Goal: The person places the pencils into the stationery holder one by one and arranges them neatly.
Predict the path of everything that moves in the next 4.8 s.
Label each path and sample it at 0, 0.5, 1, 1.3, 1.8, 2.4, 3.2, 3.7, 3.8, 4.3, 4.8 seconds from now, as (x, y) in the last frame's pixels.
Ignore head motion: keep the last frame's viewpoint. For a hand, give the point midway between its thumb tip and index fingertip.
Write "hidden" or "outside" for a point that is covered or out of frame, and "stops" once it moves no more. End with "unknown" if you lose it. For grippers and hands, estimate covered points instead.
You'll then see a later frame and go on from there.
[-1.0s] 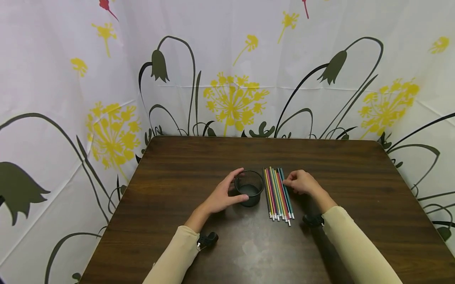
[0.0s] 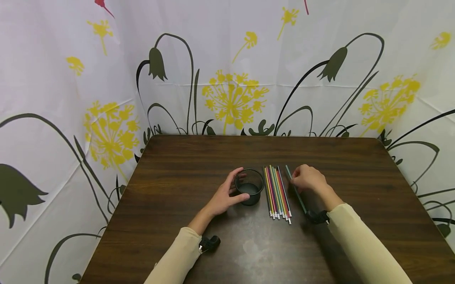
teal pencil: (296, 190) (289, 158) (266, 160) (256, 169) (250, 181) (249, 181) (249, 174) stops
right hand: (283, 179) (279, 150) (261, 151) (248, 162) (239, 176) (239, 178) (239, 170) (239, 165) (240, 165) (240, 165) (243, 163)

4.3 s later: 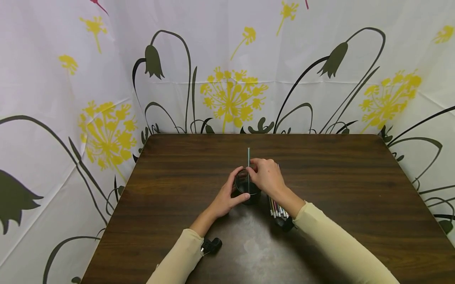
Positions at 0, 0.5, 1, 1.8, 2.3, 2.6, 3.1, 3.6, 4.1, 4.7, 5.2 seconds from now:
dark navy pencil: (285, 195) (285, 195) (285, 195) (288, 191) (292, 191) (292, 192) (287, 172) (271, 151) (258, 167) (256, 174) (255, 176)
right hand: (239, 164) (243, 163) (270, 169) (275, 180) (280, 181) (279, 180) (275, 161) (263, 140) (249, 162) (246, 169) (245, 172)

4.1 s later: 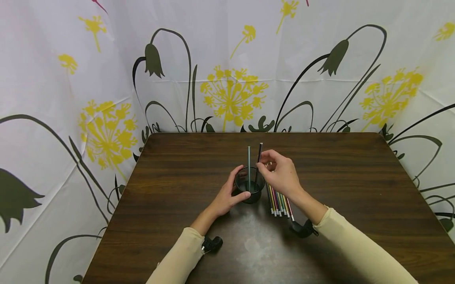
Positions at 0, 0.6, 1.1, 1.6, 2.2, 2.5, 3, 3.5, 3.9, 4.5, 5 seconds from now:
dark navy pencil: (258, 166) (256, 173) (255, 175) (254, 175) (252, 173) stops
right hand: (249, 161) (247, 168) (246, 171) (244, 171) (243, 168) (243, 167) (243, 165) (243, 164) (243, 164) (250, 159) (273, 174)

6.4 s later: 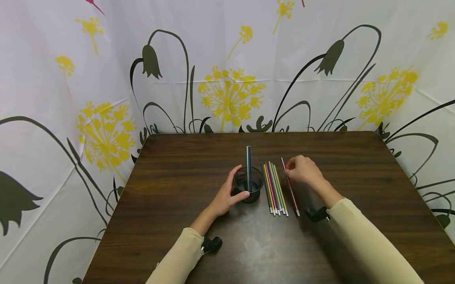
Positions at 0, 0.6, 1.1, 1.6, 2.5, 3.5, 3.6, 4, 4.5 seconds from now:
red pencil: (290, 186) (266, 156) (250, 173) (249, 178) (246, 175) (246, 170) stops
right hand: (276, 171) (260, 145) (242, 165) (239, 171) (238, 169) (236, 162) stops

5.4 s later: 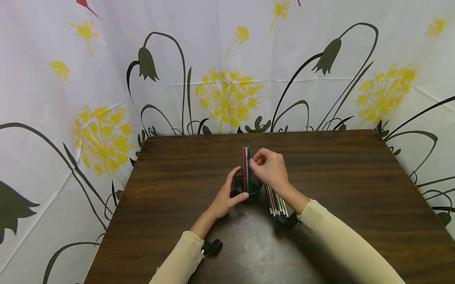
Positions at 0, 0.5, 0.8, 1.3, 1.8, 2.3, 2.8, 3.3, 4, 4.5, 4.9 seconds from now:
yellow pencil: hidden (280, 191) (280, 191) (282, 191) (284, 192) (286, 192) (287, 182) (278, 150) (256, 175) stops
right hand: (244, 161) (267, 173) (270, 178) (270, 178) (271, 179) (272, 181) (275, 168) (269, 140) (246, 170) stops

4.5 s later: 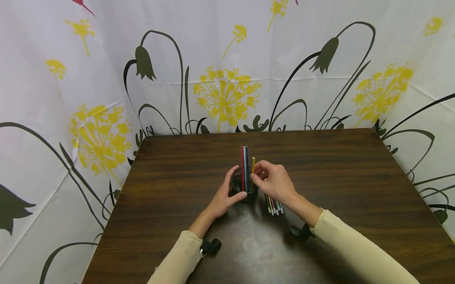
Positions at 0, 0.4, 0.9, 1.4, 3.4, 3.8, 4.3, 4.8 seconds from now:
green pencil: (276, 188) (276, 188) (276, 188) (276, 188) (276, 188) (277, 189) (281, 192) (284, 193)
right hand: (243, 173) (243, 170) (242, 166) (241, 164) unknown

